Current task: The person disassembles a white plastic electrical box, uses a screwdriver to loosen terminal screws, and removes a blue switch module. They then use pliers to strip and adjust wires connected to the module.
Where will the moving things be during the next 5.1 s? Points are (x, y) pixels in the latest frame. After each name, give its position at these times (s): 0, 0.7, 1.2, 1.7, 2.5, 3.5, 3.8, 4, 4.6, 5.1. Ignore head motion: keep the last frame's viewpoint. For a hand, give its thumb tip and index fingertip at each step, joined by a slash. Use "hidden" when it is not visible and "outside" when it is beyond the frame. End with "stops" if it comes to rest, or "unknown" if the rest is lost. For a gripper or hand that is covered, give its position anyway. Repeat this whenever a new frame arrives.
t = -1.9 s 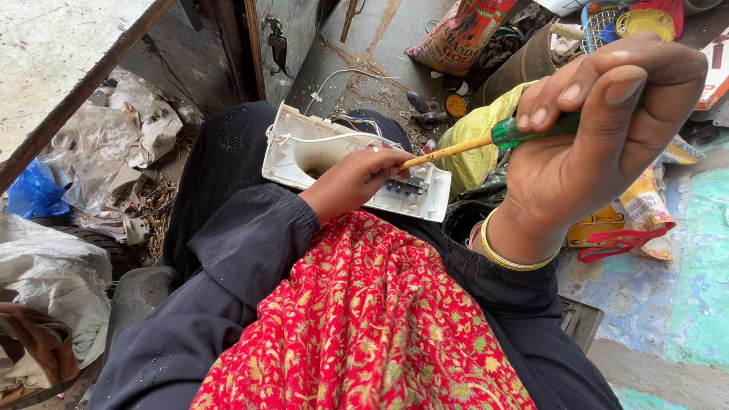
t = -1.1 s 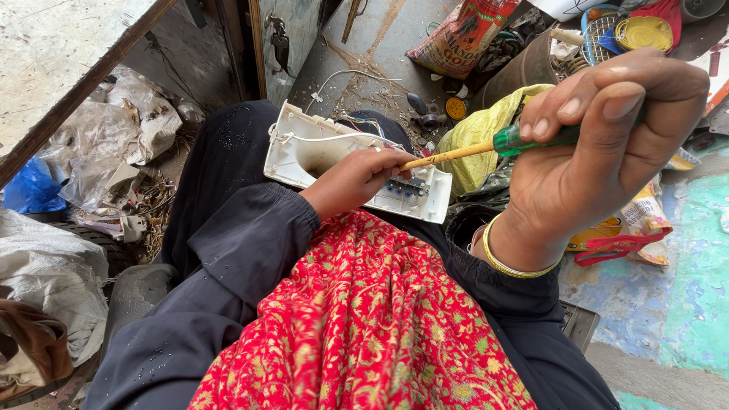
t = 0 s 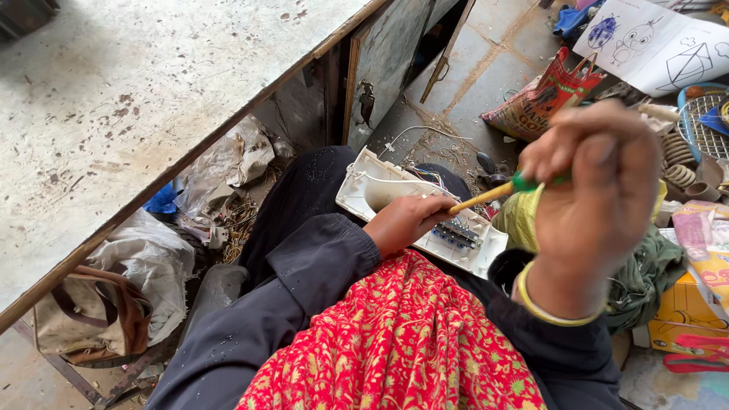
green-handled screwdriver with yellow shaft: (522, 182) (531, 192) (537, 175) (540, 173) (520, 173) (574, 190) (559, 206) (551, 198) (559, 195) (620, 206)
left hand: (448, 219)/(454, 205) (459, 218)/(462, 206) (460, 215)/(461, 205) (460, 214)/(465, 203) (463, 216)/(451, 206) (462, 222)/(465, 212) (460, 226)/(473, 212) (458, 223)/(462, 210) (444, 223)/(457, 205) (424, 221)/(434, 211)
right hand: (614, 170)/(570, 173) (623, 180)/(583, 182) (621, 136)/(581, 150) (642, 131)/(600, 147) (576, 145)/(561, 124) (576, 189)/(644, 140) (562, 211)/(597, 154) (548, 208)/(593, 164) (539, 202)/(576, 155) (623, 213)/(661, 165)

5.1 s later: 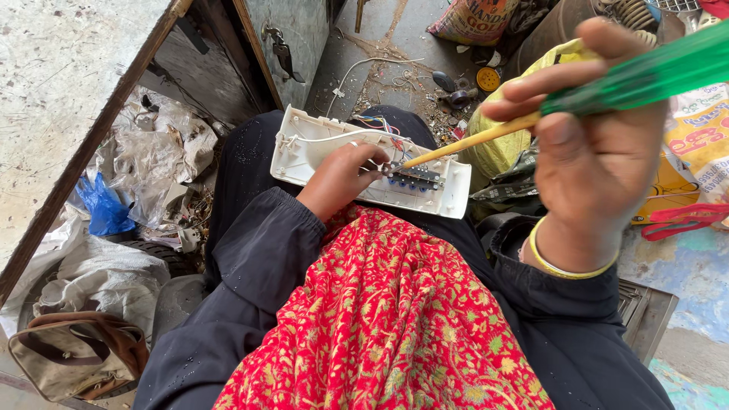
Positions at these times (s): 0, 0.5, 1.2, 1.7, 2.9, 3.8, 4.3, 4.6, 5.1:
green-handled screwdriver with yellow shaft: (556, 107) (546, 109) (506, 111) (516, 112) (480, 120) (482, 120) (491, 119) (502, 125) (508, 121)
switch module with blue buttons: (413, 177) (413, 177) (413, 177) (413, 177) (413, 177) (413, 177) (411, 175) (409, 195) (403, 190)
left hand: (376, 174)/(383, 160) (378, 175)/(378, 169) (389, 175)/(379, 163) (386, 173)/(380, 165) (376, 169)/(383, 162) (384, 188)/(389, 159) (383, 184)/(383, 157) (376, 189)/(383, 182) (375, 182)/(376, 164)
right hand: (558, 116)/(595, 37) (535, 118)/(574, 57) (480, 118)/(524, 70) (488, 118)/(523, 67) (456, 128)/(468, 88) (456, 129)/(472, 87) (464, 127)/(482, 81) (474, 127)/(495, 81) (477, 121)/(501, 74)

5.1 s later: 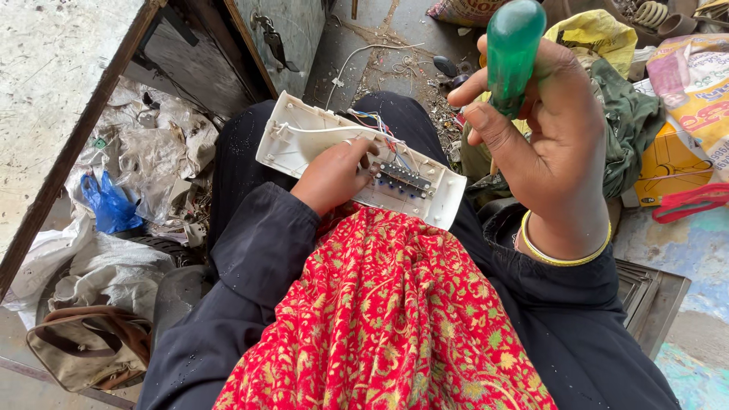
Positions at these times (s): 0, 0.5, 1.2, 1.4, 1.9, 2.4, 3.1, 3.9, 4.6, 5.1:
green-handled screwdriver with yellow shaft: (505, 105) (483, 105) (418, 143) (424, 141) (645, 23) (643, 94) (604, 66) (577, 48) (547, 38) (550, 33)
white plastic electrical box: (359, 159) (361, 157) (368, 159) (368, 159) (362, 154) (365, 156) (353, 151) (341, 151) (338, 151) (331, 153)
switch module with blue buttons: (402, 180) (407, 179) (407, 179) (407, 179) (407, 177) (409, 176) (401, 166) (394, 163) (390, 158) (384, 157)
left hand: (375, 172)/(374, 154) (368, 180)/(360, 176) (371, 148)/(378, 139) (383, 142)/(387, 149) (399, 173)/(400, 142) (397, 184)/(398, 155) (392, 170)/(387, 147) (384, 168)/(378, 144) (382, 165)/(372, 143) (377, 164)/(366, 141)
right hand: (471, 106)/(496, 53) (449, 110)/(463, 66) (396, 151)/(395, 129) (401, 147)/(397, 124) (608, 22)/outside (706, 8)/(682, 47) (680, 11)/(666, 5) outside outside outside

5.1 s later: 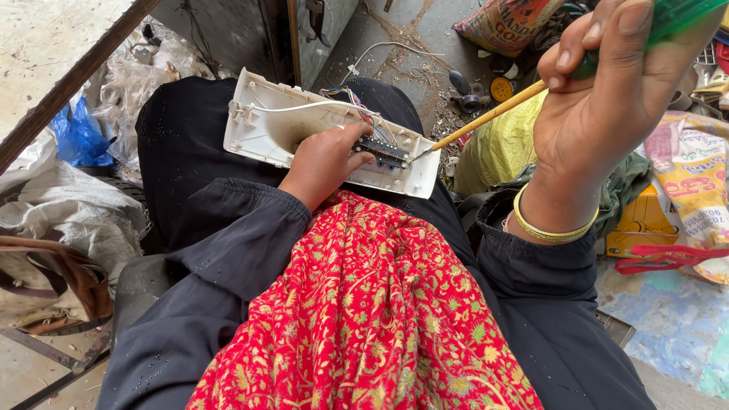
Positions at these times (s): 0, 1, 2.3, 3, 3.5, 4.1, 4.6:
green-handled screwdriver with yellow shaft: (575, 71) (567, 69) (560, 74) (576, 97) (573, 143) (574, 125) (595, 101)
right hand: (640, 31)/(657, 6) (635, 26)/(637, 11) (603, 29)/outside (656, 75)/(631, 60) (697, 95)/(678, 37) (685, 109)/(666, 74) (701, 54)/(680, 47)

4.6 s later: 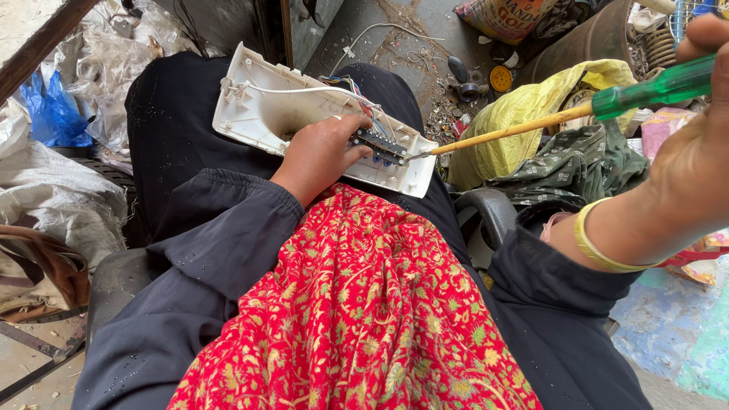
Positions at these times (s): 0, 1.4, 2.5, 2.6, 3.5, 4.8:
green-handled screwdriver with yellow shaft: (607, 104) (588, 90) (596, 109) (598, 97) (595, 132) (594, 107)
right hand: (721, 61)/(700, 52) (704, 74)/(698, 27) (717, 77)/(702, 57) (716, 82)/(707, 48) (702, 113)/(689, 66) (700, 93)/outside

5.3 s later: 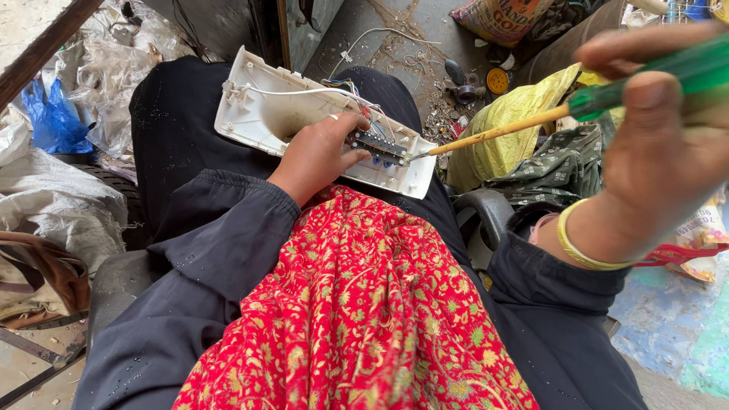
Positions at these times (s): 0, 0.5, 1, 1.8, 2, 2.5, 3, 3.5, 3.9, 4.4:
green-handled screwdriver with yellow shaft: (584, 105) (600, 166) (454, 167) (450, 168) (453, 169) (506, 155) (577, 124) (455, 163) (460, 155) (440, 168)
switch module with blue buttons: (378, 148) (378, 148) (375, 146) (379, 147) (379, 146) (385, 145) (383, 145) (379, 151) (386, 132) (388, 139)
left hand: (367, 156)/(363, 126) (368, 155)/(363, 126) (365, 155)/(360, 126) (366, 155)/(364, 120) (367, 155)/(366, 122) (373, 155)/(371, 125) (374, 139)/(366, 119) (364, 123)/(362, 124) (364, 130)/(365, 99) (375, 144)/(365, 111)
right hand: (656, 78)/(639, 51) (616, 180)/(665, 148) (404, 161)/(423, 155) (410, 163)/(412, 150) (414, 164)/(415, 151) (472, 131)/(482, 119) (549, 112)/(567, 92) (408, 162)/(412, 145) (416, 148)/(414, 145) (393, 171)/(399, 135)

